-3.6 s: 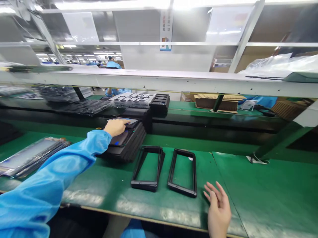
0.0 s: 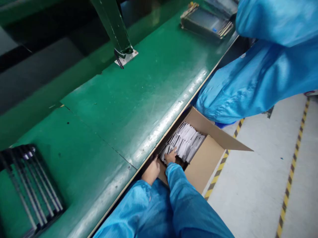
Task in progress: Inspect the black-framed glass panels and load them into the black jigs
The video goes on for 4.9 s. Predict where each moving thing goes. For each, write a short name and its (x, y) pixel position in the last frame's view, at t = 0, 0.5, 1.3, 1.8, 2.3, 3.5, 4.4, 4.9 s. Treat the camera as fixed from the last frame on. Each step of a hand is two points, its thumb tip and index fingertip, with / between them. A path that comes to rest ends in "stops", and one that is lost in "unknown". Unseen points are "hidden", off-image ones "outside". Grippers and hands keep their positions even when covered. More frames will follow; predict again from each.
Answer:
bundle of white foam sleeves: (170, 147) (211, 157) (96, 149) (102, 132) (39, 175) (43, 171) (46, 177) (47, 167)
thick stack of black plastic frames: hidden (210, 169) (78, 182) (77, 163) outside outside (3, 225) (11, 221)
left hand: (161, 162)/(159, 157) (175, 175)/(168, 156) (31, 185)/(0, 164) (30, 183)/outside unknown
right hand: (166, 153)/(169, 151) (236, 179)/(241, 163) (109, 210)/(138, 139) (86, 151)/(102, 122) unknown

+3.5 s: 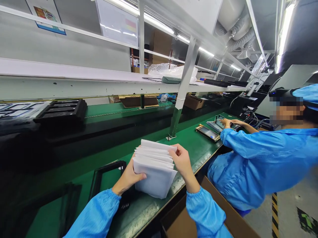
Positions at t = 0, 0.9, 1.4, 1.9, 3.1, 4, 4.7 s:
left hand: (146, 176)/(142, 149) (149, 180)/(147, 154) (148, 180)/(147, 154) (149, 181)/(148, 156) (149, 182)/(148, 155) (149, 182)/(146, 154) (148, 182)/(145, 154)
right hand: (170, 151)/(170, 150) (159, 147)/(160, 152) (167, 141)/(162, 146) (162, 144)/(165, 149) (161, 142)/(165, 145) (164, 141)/(161, 144) (160, 146)/(164, 150)

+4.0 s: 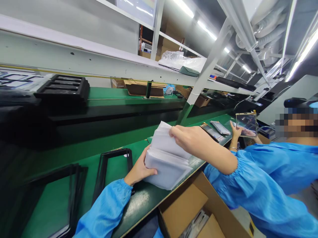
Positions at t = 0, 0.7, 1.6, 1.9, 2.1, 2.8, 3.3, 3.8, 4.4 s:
bundle of white foam sleeves: (167, 158) (167, 157) (168, 150) (166, 153) (167, 148) (166, 156) (166, 152) stops
right hand: (179, 135)/(175, 138) (175, 139)/(178, 144) (174, 138)/(176, 142) (173, 138)/(176, 144) (172, 137)/(176, 142) (173, 152)/(178, 156) (180, 136)/(180, 141) (170, 150)/(173, 154) (169, 161)/(170, 158)

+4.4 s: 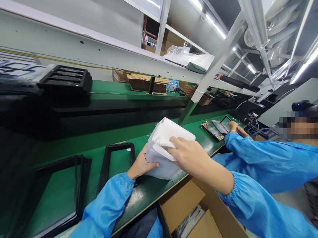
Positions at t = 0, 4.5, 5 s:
thick stack of black plastic frames: (165, 159) (157, 157) (157, 152)

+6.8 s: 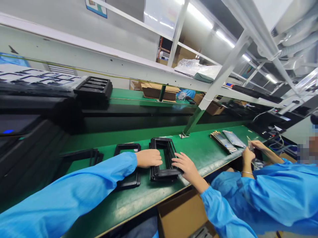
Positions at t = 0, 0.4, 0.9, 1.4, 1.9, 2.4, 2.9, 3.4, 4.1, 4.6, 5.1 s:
thick stack of black plastic frames: (164, 159) (161, 159) (159, 159) (156, 157) (156, 159) (153, 159) (151, 157) stops
small bunch of black plastic frames: hidden hidden hidden hidden (159, 155) (154, 156) (125, 164) (125, 165) (123, 164) (124, 160) (124, 160)
single black plastic frame: hidden hidden hidden hidden hidden hidden hidden hidden hidden (122, 162) (106, 173)
left hand: (162, 165)/(165, 161) (151, 168)/(157, 168) (122, 187)/(128, 179) (128, 191)/(136, 177) (68, 212)/(85, 202) (78, 207)/(93, 197) (80, 208)/(95, 198) (80, 208)/(94, 199) (78, 205)/(93, 196) (82, 203)/(90, 194) (89, 157)/(93, 152)
right hand: (180, 166)/(171, 164) (165, 183)/(158, 169) (161, 183)/(155, 173) (163, 178)/(154, 171) (163, 177)/(154, 172) (162, 171)/(151, 168) (127, 189)/(118, 182) (128, 186)/(118, 186) (124, 185)/(112, 179) (124, 182)/(117, 182) (119, 197)/(107, 199)

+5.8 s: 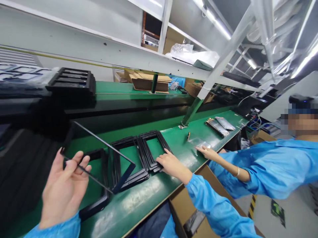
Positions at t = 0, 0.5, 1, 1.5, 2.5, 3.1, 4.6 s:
single black plastic frame: (98, 157) (121, 176) (133, 188) (135, 200) (146, 212) (151, 217) (148, 235)
black-framed glass panel: (200, 143) (200, 143) (202, 160) (194, 170) (150, 226) outside (148, 234)
left hand: (79, 155)/(67, 146) (109, 162)/(102, 148) (125, 168)/(117, 154) (123, 176)/(119, 164) (127, 199)/(128, 184) (129, 198)/(128, 181) (129, 211)/(128, 194)
right hand: (161, 170)/(157, 164) (172, 163)/(169, 152) (193, 171)/(194, 161) unknown

